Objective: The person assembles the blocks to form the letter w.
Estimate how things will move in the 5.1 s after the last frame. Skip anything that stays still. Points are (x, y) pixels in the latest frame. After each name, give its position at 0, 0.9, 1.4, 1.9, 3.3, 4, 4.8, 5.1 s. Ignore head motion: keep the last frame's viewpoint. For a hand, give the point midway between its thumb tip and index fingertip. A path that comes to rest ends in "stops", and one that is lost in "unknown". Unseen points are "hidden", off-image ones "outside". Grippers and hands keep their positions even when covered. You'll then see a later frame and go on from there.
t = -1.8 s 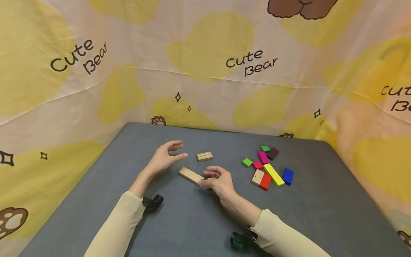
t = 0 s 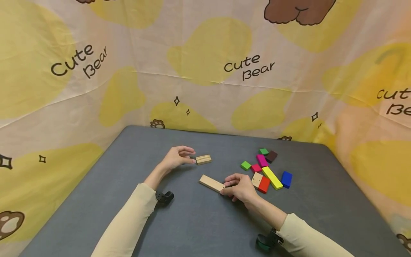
long plain wooden block: (212, 183) (212, 183) (212, 183) (212, 183) (212, 185) (207, 186) (201, 187) (201, 186)
short striped wooden block: (203, 159) (203, 159) (203, 159) (197, 168) (198, 170) (197, 169) stops
left hand: (193, 157) (197, 159) (197, 160) (191, 167) (192, 166) stops
right hand: (220, 187) (220, 187) (220, 187) (220, 188) (216, 195) (208, 191) (202, 192) (202, 192)

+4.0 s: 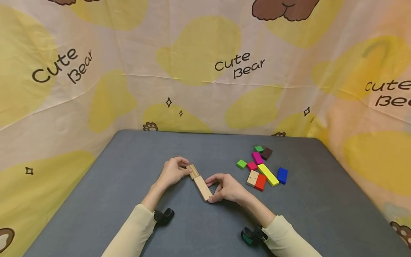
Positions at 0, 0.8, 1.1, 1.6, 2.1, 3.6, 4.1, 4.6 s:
left hand: (188, 168) (189, 167) (189, 168) (188, 168) (187, 168) (190, 180) stops
right hand: (204, 193) (199, 194) (199, 194) (198, 195) (198, 195) (197, 194) (204, 189) (245, 173)

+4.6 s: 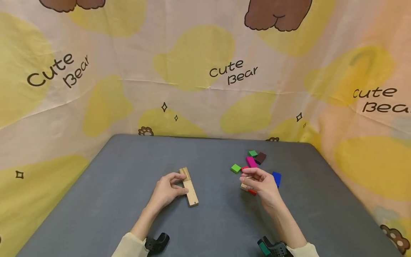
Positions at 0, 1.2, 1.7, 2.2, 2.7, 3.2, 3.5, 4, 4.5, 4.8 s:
right hand: (239, 176) (255, 177) (250, 169) (246, 170) (245, 171) (245, 171) (245, 172) (245, 172) (248, 169) (243, 171)

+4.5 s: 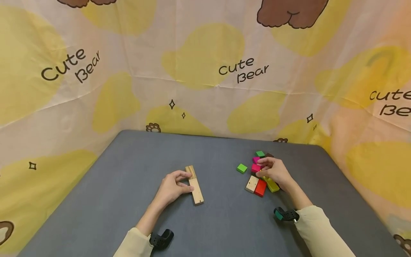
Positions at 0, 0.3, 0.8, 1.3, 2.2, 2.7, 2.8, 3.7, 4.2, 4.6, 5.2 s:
pink square block: (256, 168) (250, 172) (233, 191) (222, 198) (210, 207) stops
right hand: (255, 169) (250, 171) (232, 192) (221, 199) (210, 205) (209, 206) (209, 206) (209, 205) (220, 197) (252, 185) (253, 186)

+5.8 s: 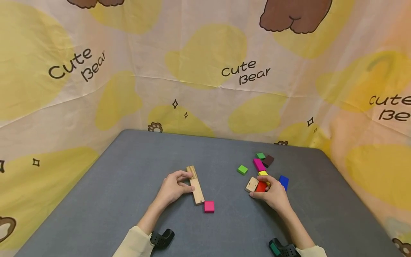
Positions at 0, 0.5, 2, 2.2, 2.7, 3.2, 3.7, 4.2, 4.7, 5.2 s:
short wooden block with dark knots: (252, 185) (253, 186) (255, 181) (255, 181) (249, 184) (240, 189) (234, 198) (222, 195) stops
right hand: (252, 186) (253, 187) (255, 183) (254, 183) (249, 185) (239, 190) (232, 198) (221, 195) stops

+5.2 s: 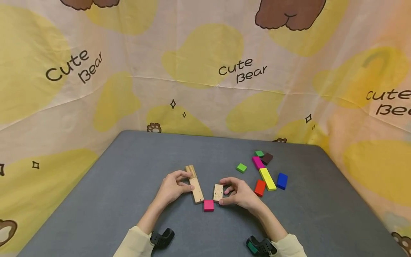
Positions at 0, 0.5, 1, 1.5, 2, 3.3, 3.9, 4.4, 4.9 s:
right hand: (217, 193) (218, 193) (228, 188) (259, 185) (259, 187) stops

